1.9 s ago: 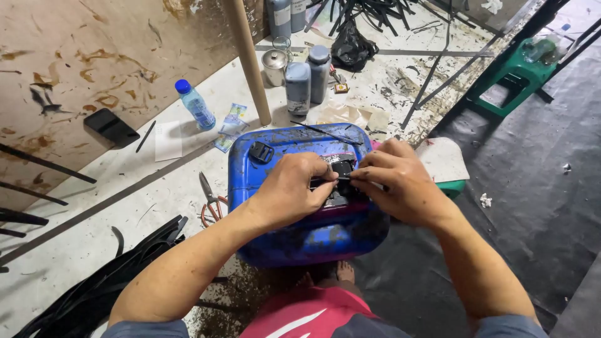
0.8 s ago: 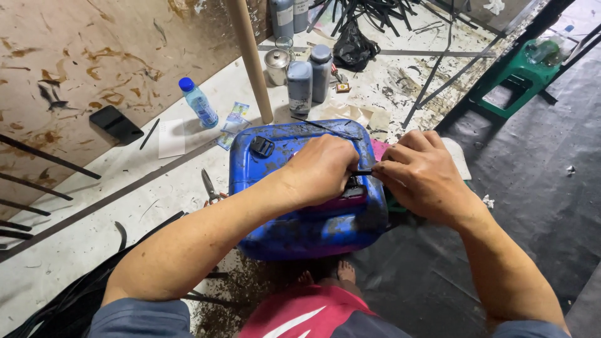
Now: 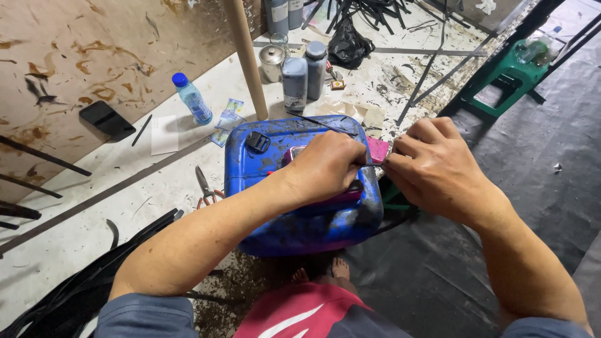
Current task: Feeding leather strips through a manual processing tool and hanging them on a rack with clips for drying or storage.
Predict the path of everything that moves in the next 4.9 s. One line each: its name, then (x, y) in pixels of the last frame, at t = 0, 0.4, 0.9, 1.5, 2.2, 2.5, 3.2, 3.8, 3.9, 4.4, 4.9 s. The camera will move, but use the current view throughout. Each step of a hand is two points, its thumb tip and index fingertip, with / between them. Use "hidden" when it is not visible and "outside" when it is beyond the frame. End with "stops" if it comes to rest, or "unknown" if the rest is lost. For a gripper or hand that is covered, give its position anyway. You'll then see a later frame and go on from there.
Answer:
black leather strip: (374, 165) (373, 165) (372, 164) (377, 166) (419, 200) (424, 235) outside outside outside outside outside
left hand: (351, 168)/(352, 170) (350, 165)/(352, 150) (346, 163)/(353, 149) (352, 161)/(359, 145) (438, 215)/(427, 223) (439, 244)/(437, 260) outside outside outside outside outside
right hand: (379, 161)/(397, 166) (377, 160)/(395, 168) (377, 161)/(393, 166) (385, 161)/(405, 172) (439, 217)/(446, 219) (442, 247)/(446, 243) (380, 332)/outside outside outside outside outside

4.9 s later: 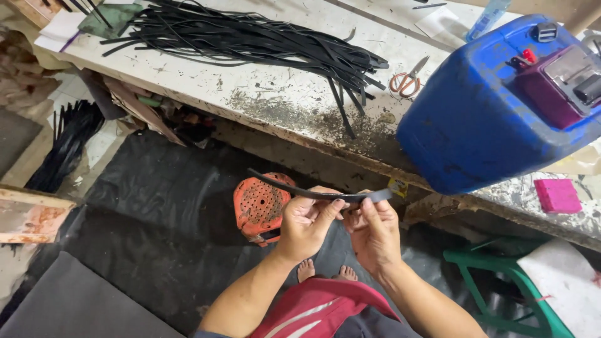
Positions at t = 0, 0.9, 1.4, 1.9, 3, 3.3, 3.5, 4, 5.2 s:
black leather strip: (324, 196) (322, 205) (326, 210) (327, 208) (315, 215) (313, 221) (316, 219) (306, 228) (310, 239)
left hand: (344, 200)/(346, 198) (339, 209)/(340, 209) (357, 214)/(354, 213) (341, 216)/(339, 214) (339, 224)/(343, 220) (334, 229)/(336, 223) (318, 230)/(322, 228) (323, 234)/(327, 232) (311, 249)/(314, 248)
right hand: (366, 201)/(360, 202) (377, 198)/(374, 197) (366, 205)/(362, 204) (374, 202)/(370, 198) (354, 211)/(350, 207) (354, 217)/(346, 211) (362, 215)/(353, 208) (345, 223)/(340, 230) (347, 227)/(342, 227)

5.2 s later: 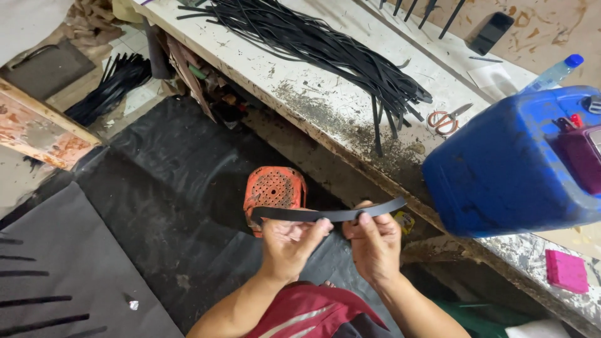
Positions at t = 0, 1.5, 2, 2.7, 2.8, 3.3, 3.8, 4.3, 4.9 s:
black leather strip: (327, 216) (335, 191) (255, 180) (210, 175) (201, 173) (197, 161) (196, 128) (201, 92) (214, 50)
left hand: (326, 224)/(328, 224) (268, 215)/(270, 216) (204, 198)/(212, 203) (167, 194)/(167, 190) (161, 197)/(159, 189) (154, 180)/(161, 186) (149, 139)/(147, 150) (147, 104)/(146, 113) (163, 59)/(165, 66)
right hand: (363, 216)/(359, 215) (395, 198)/(400, 208) (320, 184)/(334, 195) (271, 171)/(282, 180) (259, 167)/(269, 177) (253, 154)/(258, 153) (260, 124)/(274, 130) (260, 88)/(271, 91) (276, 48)/(282, 50)

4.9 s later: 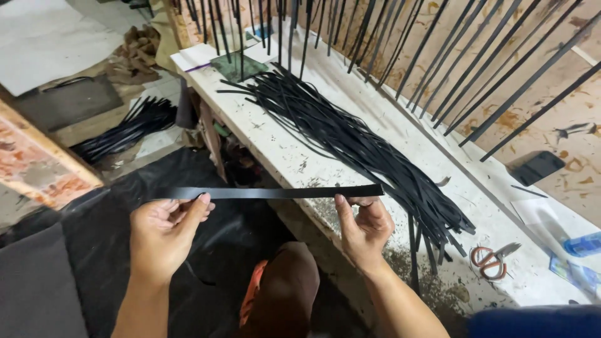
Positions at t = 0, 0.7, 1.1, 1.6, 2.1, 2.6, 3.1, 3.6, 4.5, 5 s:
black leather strip: (268, 193) outside hidden hidden hidden outside outside outside outside outside
left hand: (205, 198)/(205, 203) outside outside outside unknown
right hand: (340, 199)/(347, 205) outside unknown

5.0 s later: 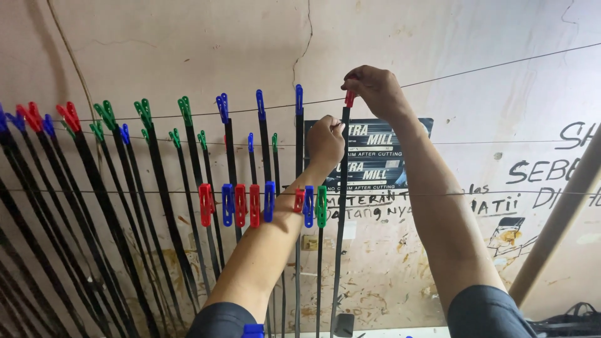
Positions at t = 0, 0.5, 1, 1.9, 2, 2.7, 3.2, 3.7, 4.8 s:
black leather strip: (341, 221) (342, 219) (338, 216) (328, 223) (327, 238) (320, 337) stops
red clothespin: (350, 96) (347, 99) (342, 95) (332, 91) (332, 91) hidden hidden hidden hidden
left hand: (342, 125)/(341, 126) (343, 121)/(342, 121) (342, 153)/(338, 142) (337, 183)/(329, 173) (335, 202)/(331, 191) outside outside outside outside
right hand: (345, 83)/(344, 79) (341, 90)/(342, 81) (336, 86)/(339, 74) (362, 163)/(364, 149) (363, 199)/(362, 184) outside outside outside outside

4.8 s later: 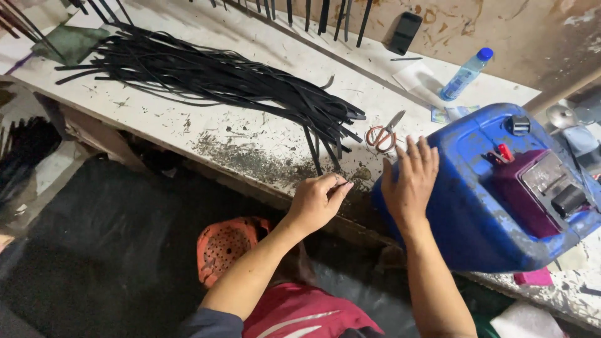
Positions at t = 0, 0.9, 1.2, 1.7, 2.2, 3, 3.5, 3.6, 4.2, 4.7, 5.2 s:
black leather strip: hidden (318, 126) (321, 125) (376, 96) (479, 107) (585, 199) (578, 210) (581, 209) (584, 197) (564, 168) (566, 151)
left hand: (348, 186)/(347, 185) (335, 102)/(326, 116) (335, 101)/(326, 111) (377, 93)/(371, 91) (473, 97)/(472, 98) (580, 177)/(571, 174) (576, 184)/(574, 179) (573, 186)/(571, 180) (572, 176)/(570, 180) (560, 160)/(557, 157) (572, 130)/(577, 138)
right hand: (385, 158)/(397, 147) (325, 139)/(327, 135) (326, 135)/(330, 132) (371, 114)/(377, 117) (475, 119)/(479, 116) (567, 195)/(564, 192) (557, 202)/(554, 202) (558, 199)/(555, 199) (569, 197)/(564, 198) (567, 181)/(569, 183) (579, 170)/(578, 168)

